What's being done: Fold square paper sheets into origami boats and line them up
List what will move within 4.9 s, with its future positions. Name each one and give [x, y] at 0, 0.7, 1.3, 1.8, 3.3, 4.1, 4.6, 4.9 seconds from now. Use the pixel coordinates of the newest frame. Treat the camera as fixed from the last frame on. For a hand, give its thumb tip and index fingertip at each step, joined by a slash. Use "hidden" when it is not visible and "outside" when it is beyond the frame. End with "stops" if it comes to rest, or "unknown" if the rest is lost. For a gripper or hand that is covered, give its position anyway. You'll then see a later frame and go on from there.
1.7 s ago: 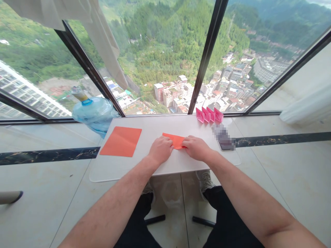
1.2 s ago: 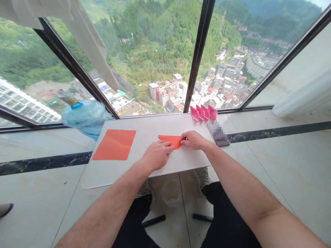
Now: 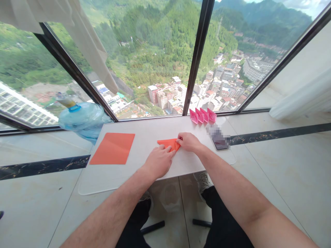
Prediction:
left hand: [171, 159]/[174, 154] [171, 160]/[175, 153] [170, 160]/[175, 151] stops
right hand: [178, 140]/[179, 142] [177, 140]/[178, 141] [177, 141]/[178, 141] [177, 141]/[178, 141] [177, 140]/[179, 140] [181, 139]/[182, 140] [180, 142]/[183, 139] [187, 136]/[188, 138]

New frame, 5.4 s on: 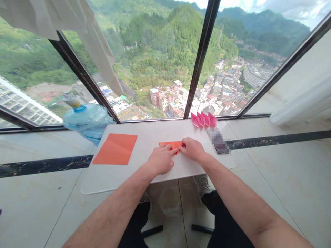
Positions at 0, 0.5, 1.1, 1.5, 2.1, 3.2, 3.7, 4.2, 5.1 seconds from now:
left hand: [171, 161]/[179, 151] [170, 159]/[177, 153] [171, 160]/[178, 151] [168, 149]/[169, 147] [175, 159]/[177, 155] [176, 159]/[180, 152] stops
right hand: [181, 147]/[183, 147] [175, 157]/[182, 147] [190, 142]/[189, 145] [181, 144]/[180, 140] [181, 143]/[181, 145] [180, 143]/[181, 143] [180, 143]/[181, 144] [180, 143]/[181, 144] [184, 144]/[186, 145]

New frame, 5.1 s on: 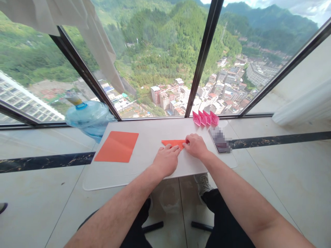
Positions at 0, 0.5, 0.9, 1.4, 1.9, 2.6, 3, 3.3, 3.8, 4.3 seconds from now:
left hand: [176, 157]/[181, 150] [174, 158]/[178, 150] [173, 157]/[179, 151] [172, 148]/[172, 140] [168, 147]/[168, 142] [169, 148]/[168, 142] [168, 149]/[168, 142] [168, 149]/[168, 146] [169, 149]/[169, 145] [169, 149]/[170, 143]
right hand: [184, 143]/[187, 144] [177, 157]/[184, 147] [177, 155]/[184, 146] [179, 149]/[178, 143] [181, 146]/[177, 141] [179, 147]/[180, 142] [179, 148]/[179, 140] [179, 148]/[178, 143] stops

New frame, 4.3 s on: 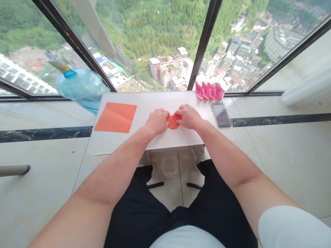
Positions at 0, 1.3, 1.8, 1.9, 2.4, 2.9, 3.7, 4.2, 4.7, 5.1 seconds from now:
left hand: [167, 121]/[169, 116] [168, 122]/[168, 118] [167, 122]/[167, 116] [167, 122]/[167, 117] [167, 122]/[168, 119] [167, 122]/[168, 119] [167, 123]/[167, 120] [165, 120]/[167, 119] [162, 121]/[165, 120] [159, 119]/[163, 121]

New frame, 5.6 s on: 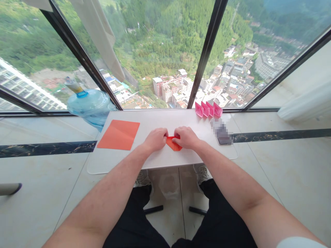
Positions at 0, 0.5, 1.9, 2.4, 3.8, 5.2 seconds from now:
left hand: [164, 137]/[167, 138] [169, 140]/[171, 140] [171, 138]/[172, 140] [169, 140]/[171, 143] [172, 141]/[179, 133] [173, 144]/[179, 138]
right hand: [174, 139]/[177, 138] [176, 137]/[175, 139] [181, 138]/[181, 139] [184, 139]/[182, 141] [183, 135]/[182, 136] [195, 138]/[193, 139]

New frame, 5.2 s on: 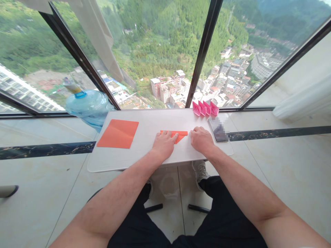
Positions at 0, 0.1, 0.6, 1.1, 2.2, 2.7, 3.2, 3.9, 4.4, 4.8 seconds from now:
folded orange paper: [175, 136] [175, 136] [173, 135] [173, 137] [173, 137] [176, 135] [175, 134] [176, 131] [172, 126] [174, 132]
left hand: [171, 142]/[177, 136] [172, 142]/[177, 136] [174, 143]/[176, 135] [171, 144]/[167, 133] [168, 143]/[166, 132] [179, 142]/[176, 139] [175, 140]/[175, 138] [173, 134]/[175, 135] [173, 125]/[171, 121] [170, 127]/[167, 127]
right hand: [192, 136]/[191, 137] [189, 136]/[186, 134] [180, 140]/[177, 138] [181, 141]/[178, 138] [191, 140]/[190, 138] [184, 135]/[184, 137] [183, 135]/[182, 136] [181, 127]/[181, 128] [179, 128]/[180, 129] [180, 130]/[182, 130]

